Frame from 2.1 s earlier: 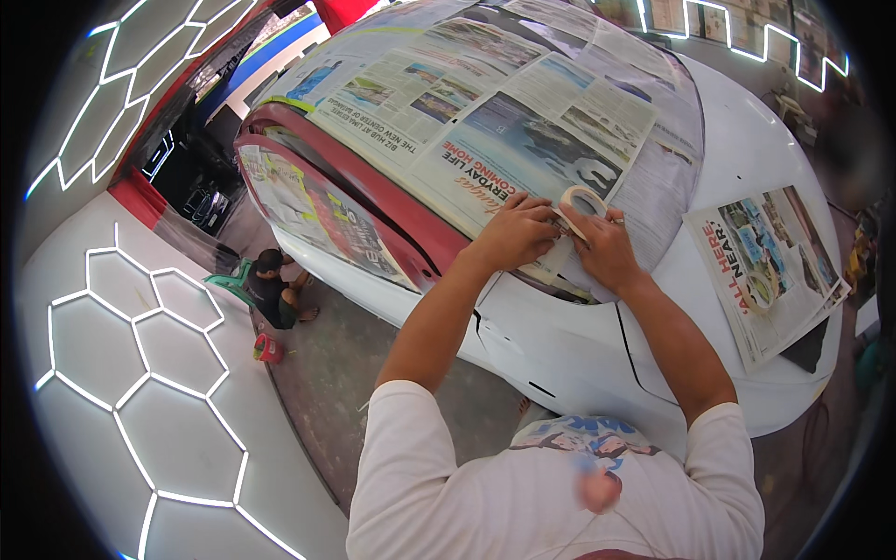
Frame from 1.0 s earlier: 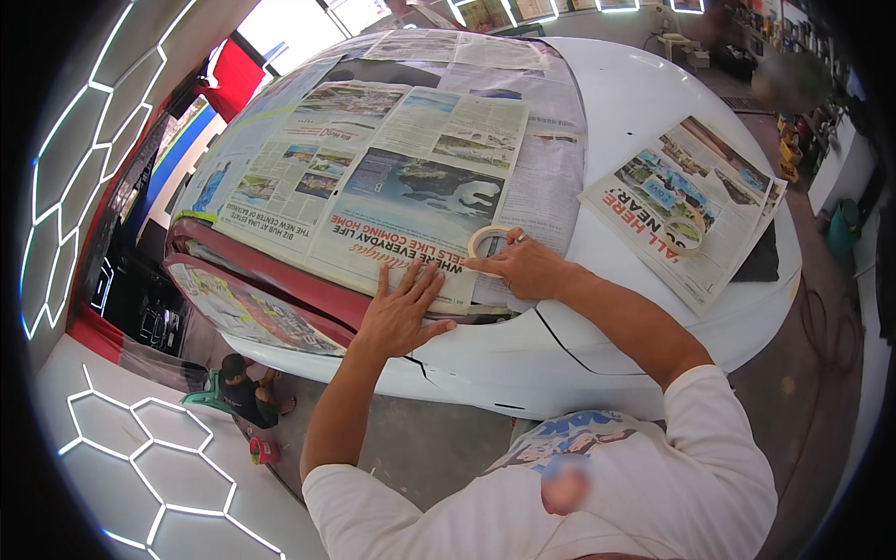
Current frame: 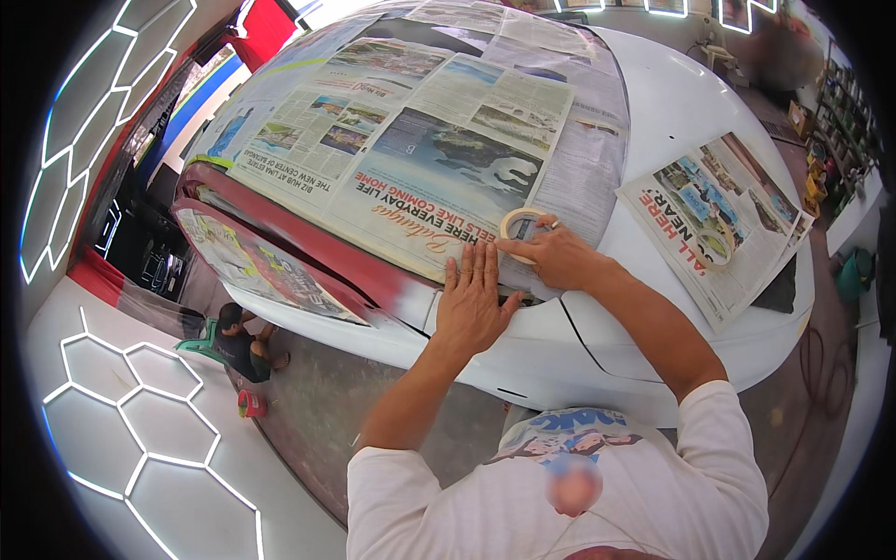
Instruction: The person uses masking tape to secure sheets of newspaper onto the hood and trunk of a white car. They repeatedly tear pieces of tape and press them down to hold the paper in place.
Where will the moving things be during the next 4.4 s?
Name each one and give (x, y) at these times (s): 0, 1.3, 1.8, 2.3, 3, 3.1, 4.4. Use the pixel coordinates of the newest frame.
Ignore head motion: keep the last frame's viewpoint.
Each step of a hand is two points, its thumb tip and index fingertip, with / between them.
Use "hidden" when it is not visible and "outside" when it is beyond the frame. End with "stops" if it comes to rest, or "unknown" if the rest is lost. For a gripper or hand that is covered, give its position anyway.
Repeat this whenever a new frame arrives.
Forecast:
roll of beige masking tape: (525, 234) (550, 248) (519, 223) (514, 227) (517, 236) (517, 236) (568, 220)
left hand: (515, 292)/(491, 247) (518, 240)/(513, 230) (405, 227)/(410, 230) (426, 272)/(422, 271) (428, 269)/(419, 269) (425, 268)/(414, 267) (508, 287)/(467, 247)
right hand: (538, 261)/(497, 241) (548, 242)/(528, 227) (513, 235)/(475, 195) (519, 242)/(505, 245) (523, 247)/(509, 247) (523, 246)/(507, 247) (548, 228)/(522, 224)

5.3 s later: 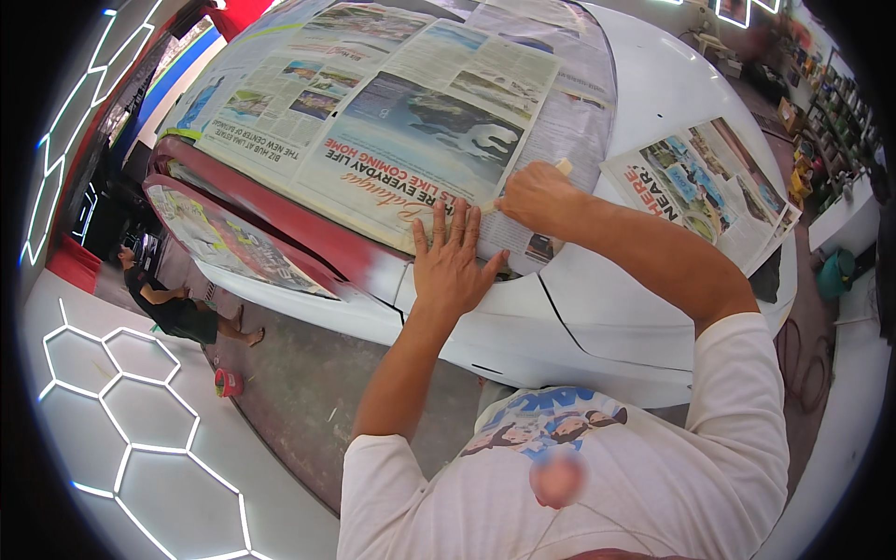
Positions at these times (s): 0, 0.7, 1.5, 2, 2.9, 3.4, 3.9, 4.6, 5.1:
roll of beige masking tape: (556, 175) (559, 174) (543, 195) (665, 208) (621, 265) (592, 269) (535, 258) (550, 242) (559, 233)
left hand: (503, 254)/(466, 205) (523, 247)/(493, 194) (535, 260)/(500, 199) (500, 220)/(488, 164) (505, 228)/(503, 199) (563, 247)/(556, 249) (438, 231)/(434, 238) (440, 238)/(435, 240) (439, 242)/(435, 243)
right hand: (509, 212)/(523, 209) (515, 201)/(509, 184) (510, 223)/(506, 214) (672, 188)/(667, 178) (626, 260)/(613, 229) (580, 280)/(571, 230) (534, 268)/(510, 251) (521, 263)/(517, 256) (519, 263)/(512, 253)

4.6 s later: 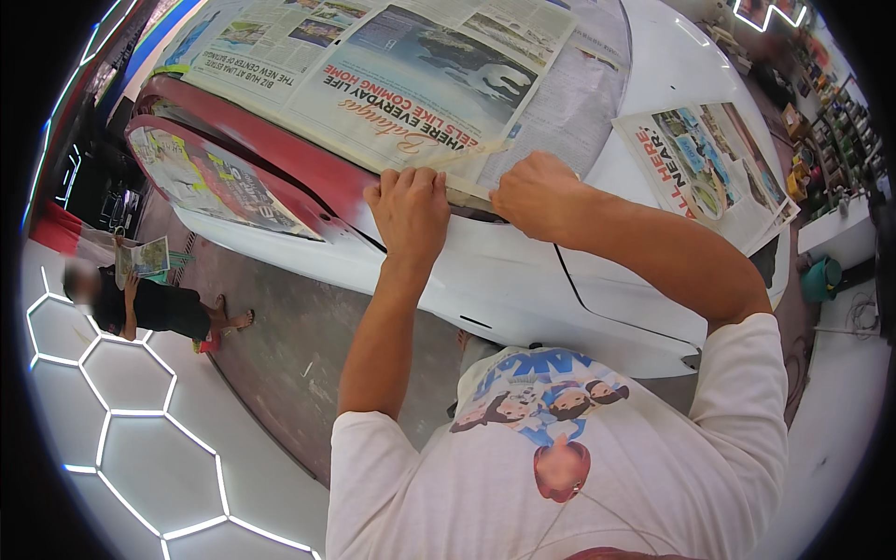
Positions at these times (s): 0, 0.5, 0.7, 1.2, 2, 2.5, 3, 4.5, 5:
roll of beige masking tape: (558, 191) (566, 183) (566, 184) (562, 184) (550, 185) (542, 186) (534, 202) (582, 206) (598, 201)
left hand: (439, 177)/(433, 180) (439, 182)/(433, 183) (442, 184)/(434, 184) (468, 216)/(453, 183) (490, 223)/(482, 187) (497, 218)/(488, 188) (495, 223)/(485, 192) (528, 229)/(526, 211) (538, 232)/(529, 197)
right hand: (525, 210)/(520, 203) (523, 210)/(515, 200) (525, 213)/(516, 203) (525, 219)/(516, 211) (508, 200)/(515, 197) (521, 192)/(511, 172) (541, 197)/(535, 195) (547, 211)/(565, 209) (540, 209)/(542, 198)

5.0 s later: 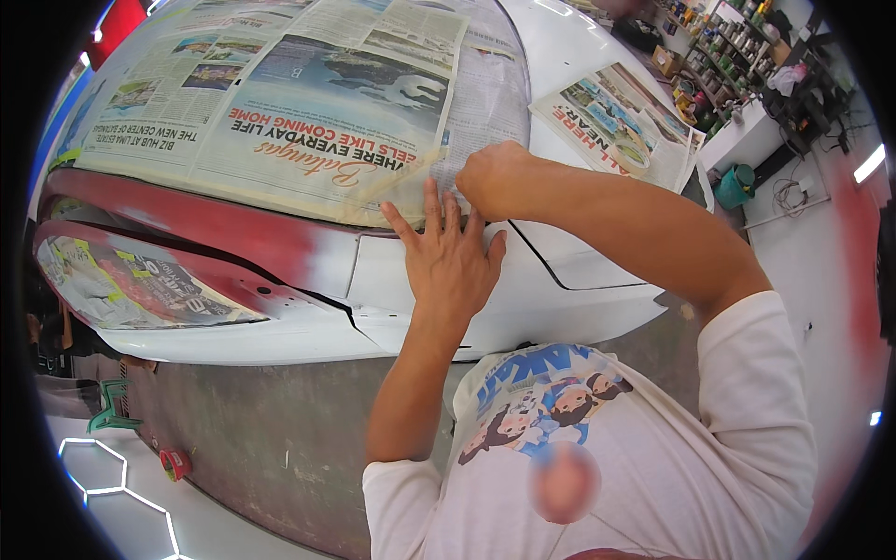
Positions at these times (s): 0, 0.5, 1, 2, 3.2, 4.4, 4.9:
roll of beige masking tape: (545, 184) (558, 175) (558, 174) (551, 178) (647, 206) (654, 225) (650, 232)
left hand: (497, 232)/(475, 201) (498, 235)/(473, 216) (511, 232)/(477, 210) (504, 234)/(473, 216) (512, 218)/(500, 178) (438, 72)/(431, 59) (455, 51)/(447, 37)
right hand: (491, 209)/(488, 198) (492, 216)/(487, 206) (494, 212)/(488, 205) (493, 215)/(489, 212) (656, 198)/(648, 180) (660, 224)/(652, 212) (657, 228)/(652, 222)

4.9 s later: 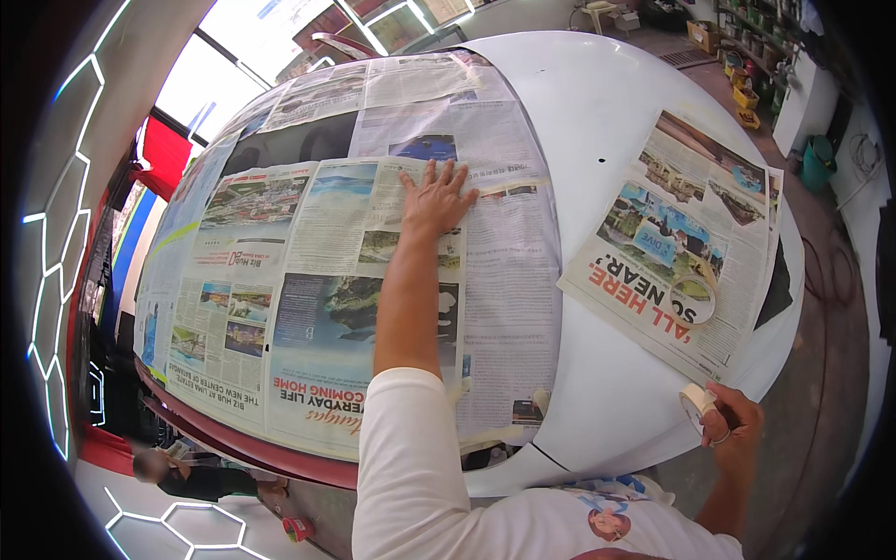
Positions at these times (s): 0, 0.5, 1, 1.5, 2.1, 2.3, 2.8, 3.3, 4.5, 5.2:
roll of beige masking tape: (701, 410) (710, 413) (702, 417) (706, 431) (655, 441) (662, 440) (592, 509) (596, 501) (450, 370) (490, 259)
left hand: (474, 189)/(463, 166) (459, 169)/(447, 155) (447, 184)/(424, 162) (523, 228)/(516, 181) unknown
right hand: (707, 412)/(709, 389) (720, 412)/(718, 388) (712, 414)/(710, 391) (716, 430)/(714, 403) (673, 435)/(660, 414) (681, 433)/(665, 410) (592, 516)/(577, 498) (583, 515)/(571, 495) (445, 408)/(456, 326) (493, 282)/(493, 228)

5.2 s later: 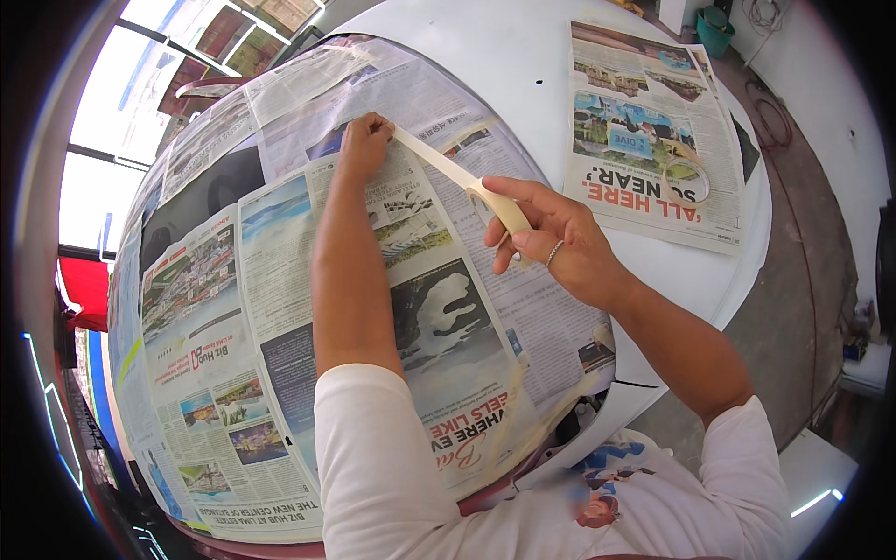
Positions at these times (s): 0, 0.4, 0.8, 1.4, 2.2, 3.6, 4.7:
roll of beige masking tape: (498, 217) (492, 222) (474, 230) (471, 240) (489, 258) (552, 407) (563, 403)
right hand: (515, 241)/(485, 181) (513, 237)/(486, 169) (492, 236)/(464, 173) (485, 239)/(460, 182) (491, 236)/(477, 201) (548, 367)/(524, 363) (557, 361)/(532, 359)

